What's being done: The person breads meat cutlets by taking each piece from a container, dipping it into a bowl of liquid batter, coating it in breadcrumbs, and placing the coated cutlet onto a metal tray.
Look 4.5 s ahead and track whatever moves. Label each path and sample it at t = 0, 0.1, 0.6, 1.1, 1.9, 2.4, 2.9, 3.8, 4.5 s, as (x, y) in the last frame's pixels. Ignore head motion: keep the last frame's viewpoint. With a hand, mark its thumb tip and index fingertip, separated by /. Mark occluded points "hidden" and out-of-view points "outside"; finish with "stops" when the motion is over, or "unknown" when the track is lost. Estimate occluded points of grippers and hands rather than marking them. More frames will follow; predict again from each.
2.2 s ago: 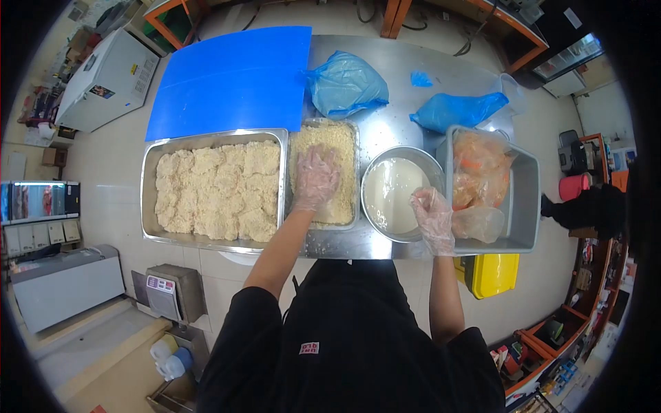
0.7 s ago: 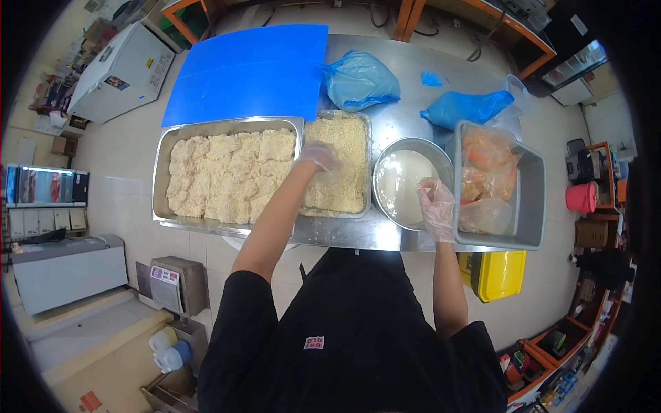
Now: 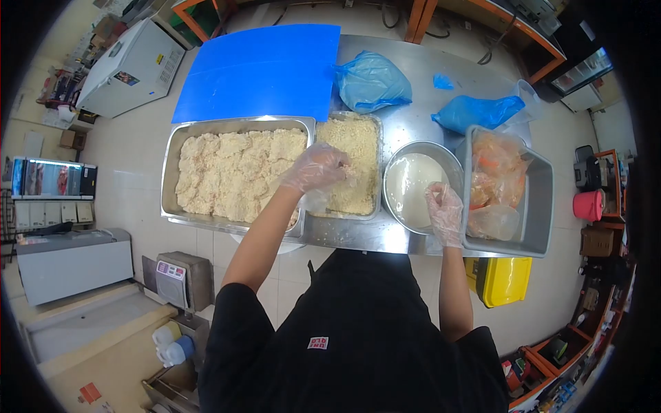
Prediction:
breaded cutlet: (340, 173) (343, 176) (250, 143) (277, 145) (289, 143) stops
left hand: (344, 174)/(345, 162) (344, 173)/(344, 161) (250, 139)/(245, 135) (268, 144)/(260, 134) (346, 189)/(342, 174) (339, 189)/(340, 178) (338, 187)/(339, 176) stops
right hand: (429, 194)/(433, 191) (428, 194)/(432, 191) (429, 194)/(433, 191) (432, 193)/(433, 189) (477, 218)/(480, 213) (469, 227)/(468, 222) (480, 229)/(480, 226) (475, 230)/(480, 223) (521, 218)/(521, 211)

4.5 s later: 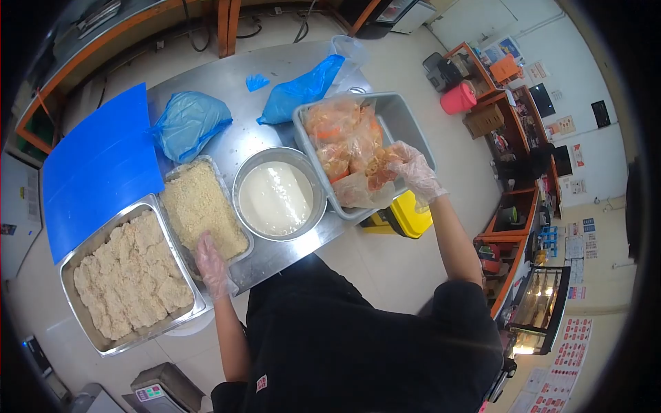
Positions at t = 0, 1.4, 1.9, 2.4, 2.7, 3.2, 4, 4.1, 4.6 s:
thin meat cutlet: (380, 170) (359, 147) (354, 137) (317, 205) (297, 291) (267, 179) (257, 195) (257, 192) (281, 219)
right hand: (386, 164)/(382, 157) (359, 138)/(359, 137) (361, 133)/(361, 131) (366, 194)/(367, 166) (328, 252)/(323, 237) (274, 194)/(271, 194) (263, 185)/(260, 182) (267, 188)/(264, 187) (284, 214)/(286, 211)

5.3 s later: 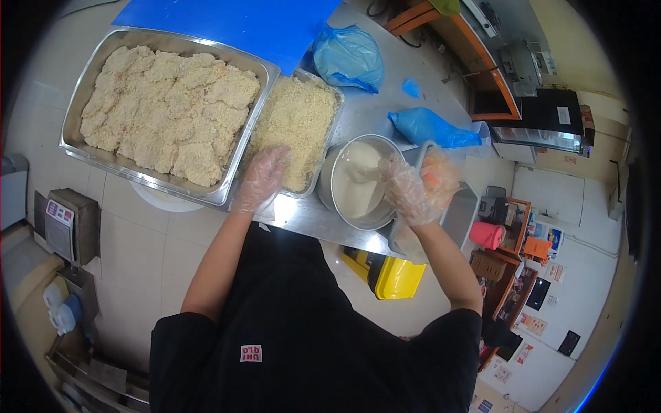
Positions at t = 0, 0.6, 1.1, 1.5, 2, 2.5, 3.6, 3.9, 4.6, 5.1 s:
thin meat cutlet: (362, 172) (463, 180) (450, 197) (427, 200) (414, 199) (424, 189) (379, 176) (381, 175) (373, 172) (382, 174)
left hand: (281, 160)/(286, 148) (282, 161)/(288, 151) (312, 142)/(303, 115) (316, 118)/(318, 97) (310, 125)/(303, 96) (310, 132)/(301, 99) (282, 161)/(275, 131) stops
right hand: (385, 178)/(381, 169) (503, 194)/(512, 198) (490, 215)/(492, 209) (458, 221)/(461, 211) (439, 226)/(444, 198) (447, 219)/(461, 197) (411, 183)/(409, 175) (402, 192)/(401, 185) (399, 184)/(396, 169) (413, 186)/(412, 175)

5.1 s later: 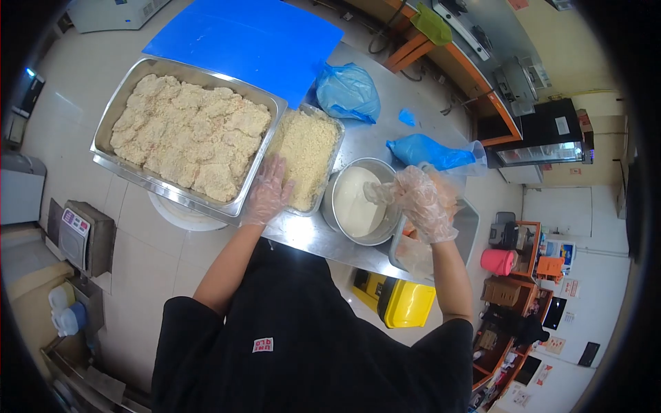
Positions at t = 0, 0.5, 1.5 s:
thin meat cutlet: (380, 193) (341, 139) (298, 147)
right hand: (402, 194)/(399, 184) (354, 150)/(353, 137) (448, 227)/(452, 229)

